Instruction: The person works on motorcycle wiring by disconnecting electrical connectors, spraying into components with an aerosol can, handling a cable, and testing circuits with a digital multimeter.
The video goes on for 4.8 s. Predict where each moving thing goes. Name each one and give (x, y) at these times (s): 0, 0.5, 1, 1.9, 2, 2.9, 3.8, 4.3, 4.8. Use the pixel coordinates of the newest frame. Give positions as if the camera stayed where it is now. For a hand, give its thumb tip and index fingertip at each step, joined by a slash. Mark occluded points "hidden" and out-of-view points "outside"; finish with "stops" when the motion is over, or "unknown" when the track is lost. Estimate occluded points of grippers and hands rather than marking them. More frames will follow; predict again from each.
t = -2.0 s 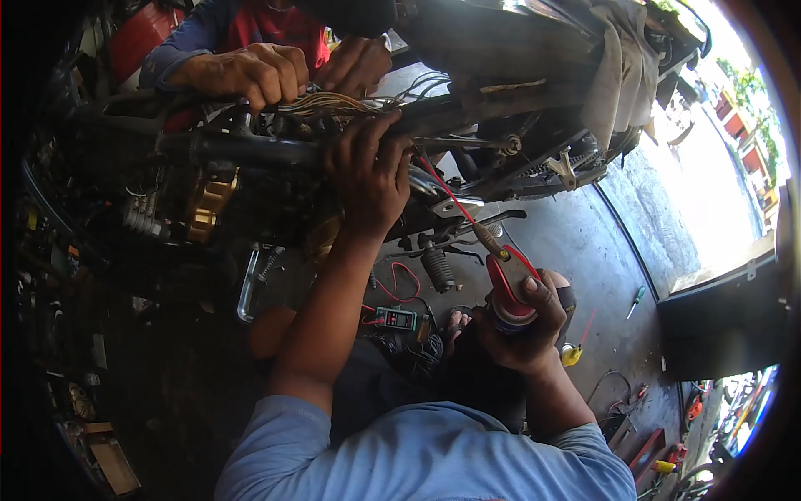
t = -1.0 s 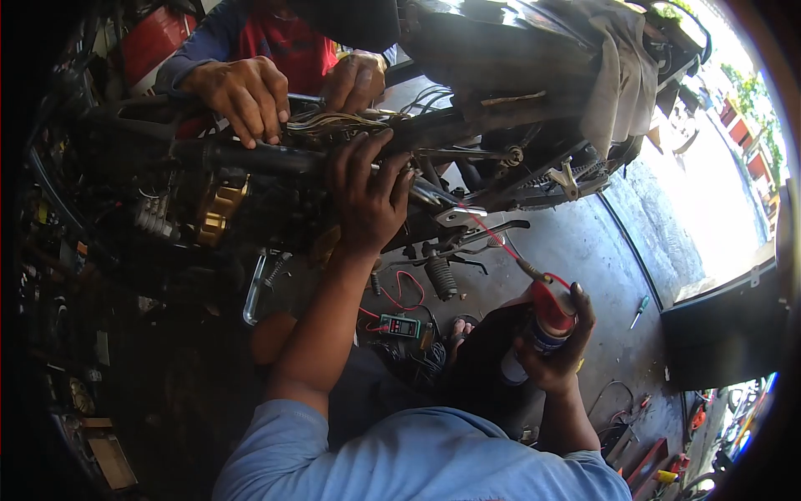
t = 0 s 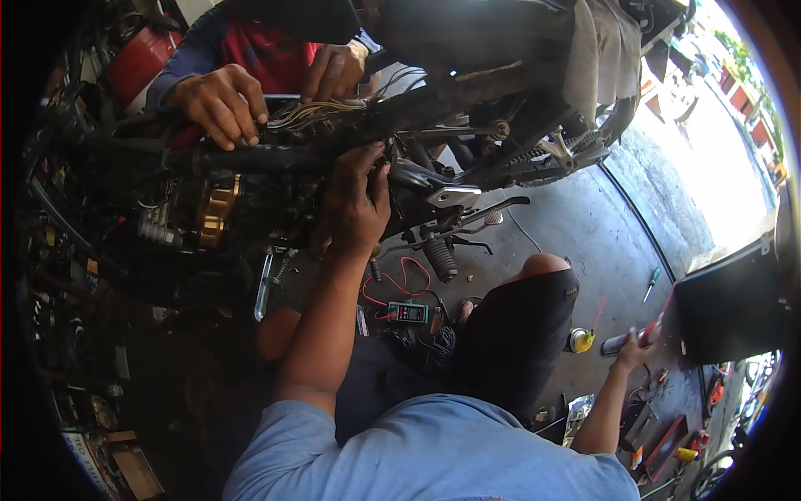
aerosol can with red cap and straw: (628, 341) (580, 361) (599, 347) stops
left hand: (385, 165)/(380, 146) (393, 164)/(376, 148) (392, 164)/(379, 153) (395, 173)/(382, 163) (397, 172)/(382, 161) (392, 164)/(380, 152) (386, 163)/(384, 148) stops
right hand: (633, 329)/(655, 330) (583, 355)/(603, 357) (590, 210)/(596, 196) (405, 144)/(401, 138) (405, 146)/(400, 139) (402, 140)/(405, 139) (410, 146)/(409, 136) (407, 169)/(401, 132) (401, 164)/(404, 136)

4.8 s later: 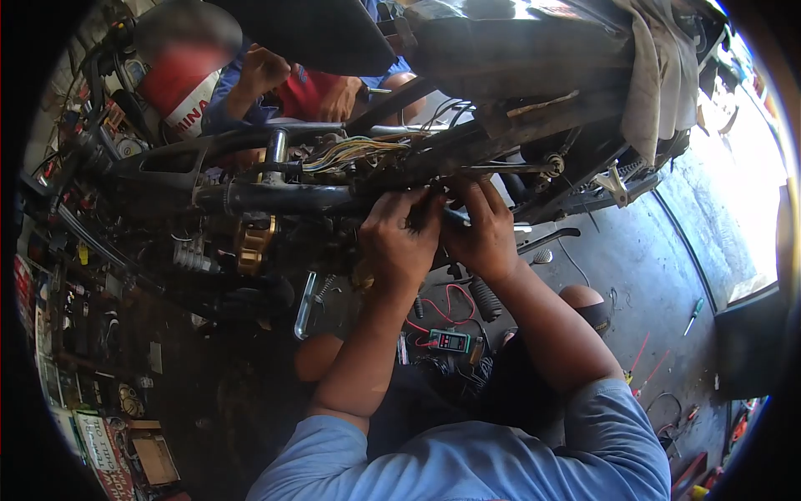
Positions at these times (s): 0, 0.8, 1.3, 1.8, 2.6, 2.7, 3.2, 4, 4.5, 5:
small black wiring connector: (439, 189) (427, 196) (438, 188) (437, 199) (421, 194) (422, 193) (418, 194) (417, 192) (422, 195) (429, 192)
left hand: (436, 199)/(424, 189) (416, 210)/(421, 185) (436, 207)/(434, 187) (424, 225)/(434, 201) (422, 200)/(413, 183) stops
right hand: (447, 210)/(450, 180) (450, 206)/(464, 174) (444, 215)/(453, 184) (457, 209)/(458, 175) (454, 220)/(448, 181) (453, 216)/(450, 181) (461, 196)/(445, 181) (454, 205)/(445, 186) (460, 207)/(449, 178) (476, 191)/(455, 168)

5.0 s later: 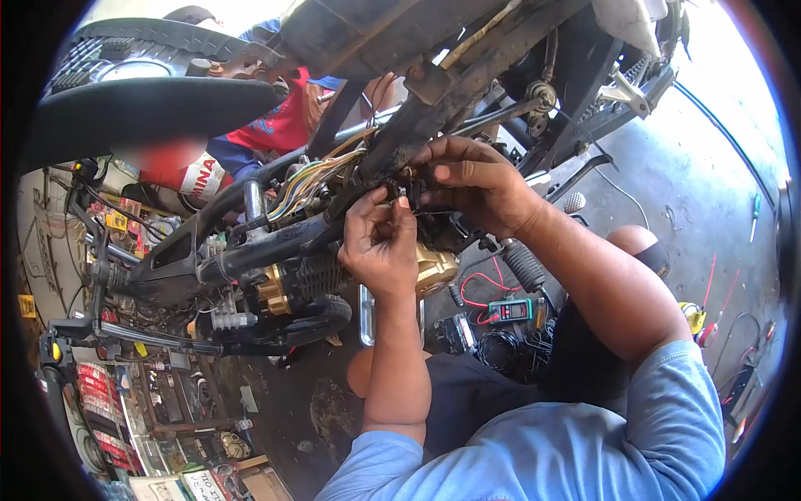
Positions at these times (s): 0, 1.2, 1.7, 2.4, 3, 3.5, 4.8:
left hand: (399, 200)/(380, 188) (397, 200)/(412, 184) (414, 197)/(400, 188) (420, 206)/(398, 197) (417, 209)/(396, 199) (413, 204)/(395, 197) (435, 216)/(401, 181)
right hand: (443, 172)/(417, 152) (422, 173)/(418, 159) (431, 169)/(421, 156) (428, 166)/(424, 149) (426, 177)/(425, 164) (418, 188)/(420, 183) unknown

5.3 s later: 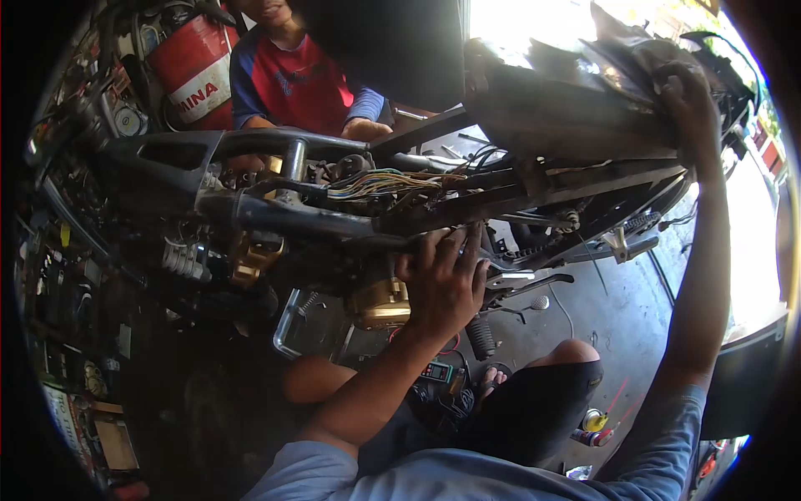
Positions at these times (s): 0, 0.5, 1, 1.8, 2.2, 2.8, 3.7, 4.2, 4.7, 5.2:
grey cloth rag: (666, 69) (674, 68) (698, 159) (588, 315) (586, 307) (676, 206) (653, 148) stops
left hand: (485, 266)/(479, 229) (488, 269)/(476, 225) (571, 372)/(557, 294) (585, 381)/(584, 366) (568, 393)/(563, 356) (580, 479)/(612, 411) (332, 283)/(309, 261) (196, 273)/(180, 264) (165, 264)/(156, 266) (244, 360)/(259, 358)
right hand: (667, 84)/(664, 69) (674, 76)/(678, 63) (737, 250)/(763, 241) (590, 358)/(603, 323) (578, 349)/(598, 318) (695, 234)/(709, 216) (616, 269)/(632, 221) (533, 255)/(551, 215) (506, 244)/(514, 205) (386, 372)/(371, 330)

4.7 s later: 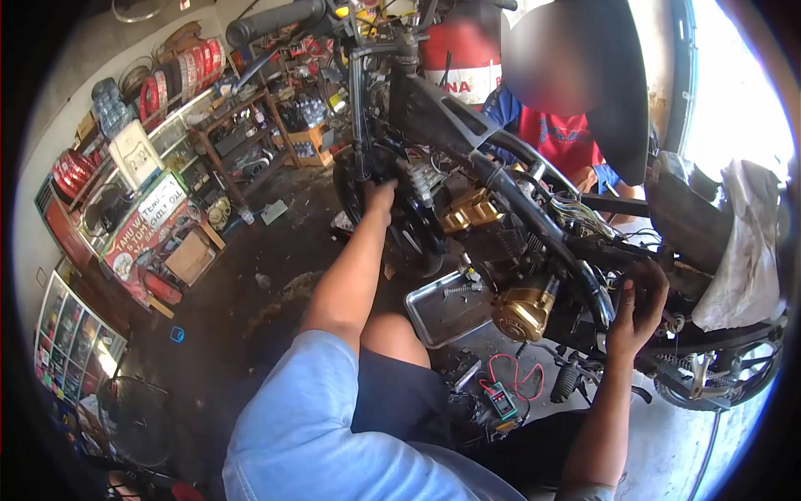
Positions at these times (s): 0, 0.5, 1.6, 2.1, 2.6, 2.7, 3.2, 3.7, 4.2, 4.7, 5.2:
black control cable with metal tip: hidden (463, 287) (538, 254) (544, 264) (551, 261) (550, 260) (553, 263) (604, 135) (531, 147) (519, 145) (524, 141)
left hand: (395, 177)/(383, 175) (446, 247)/(451, 256) (504, 204)/(510, 209) (504, 195)/(512, 210) (511, 196)/(517, 212) (511, 196)/(516, 213) (541, 209)/(535, 210) (574, 189)/(584, 182) (499, 155)/(496, 135) (464, 150)/(461, 133) (449, 132)/(449, 116)
right hand: (632, 281)/(646, 262) (522, 314)/(531, 286) (573, 299)/(572, 296) (582, 318)/(582, 317) (591, 323)/(594, 325) (590, 324)/(594, 326) (565, 321)/(567, 310) (621, 272)/(641, 254) (579, 189)/(562, 166) (583, 186)/(565, 168) (592, 184)/(574, 168)

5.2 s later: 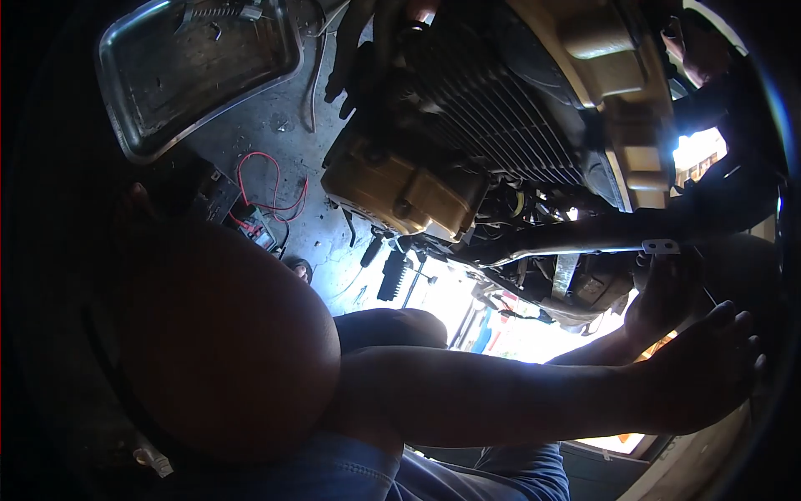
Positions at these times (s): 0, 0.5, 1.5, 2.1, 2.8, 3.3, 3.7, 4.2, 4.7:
black control cable with metal tip: (708, 294) (712, 297) (712, 293) (713, 302) (715, 298) (713, 294) (715, 300) (719, 308) (717, 310)
left hand: (727, 398)/(757, 356) (743, 375)/(749, 354) (748, 362)/(740, 359) (742, 387)/(749, 359) (746, 396)/(757, 356) (752, 381)/(751, 359) unknown
right hand: (643, 271)/(662, 268) (645, 264)/(661, 258) (658, 261)/(674, 258) (659, 261)/(674, 258) (657, 260)/(671, 258) (656, 260)/(669, 258) (657, 260)/(670, 258) (651, 258)/(662, 255) (656, 266)/(673, 267)

